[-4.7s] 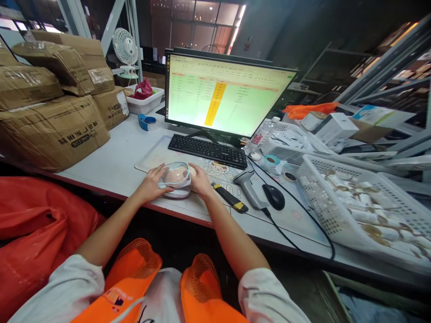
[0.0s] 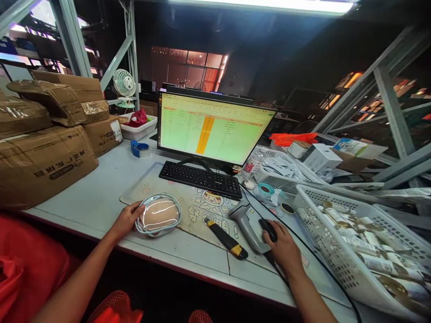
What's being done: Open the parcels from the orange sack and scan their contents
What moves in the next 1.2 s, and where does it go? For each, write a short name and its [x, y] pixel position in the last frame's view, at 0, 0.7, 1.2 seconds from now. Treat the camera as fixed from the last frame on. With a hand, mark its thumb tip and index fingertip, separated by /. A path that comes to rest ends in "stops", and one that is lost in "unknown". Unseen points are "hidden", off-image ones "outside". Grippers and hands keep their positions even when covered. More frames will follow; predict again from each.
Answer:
clear oval pouch with beige pads: [158, 215] [178, 223] [178, 223]
left hand: [146, 206]/[150, 207] [180, 181]/[176, 171] [181, 182]/[178, 172]

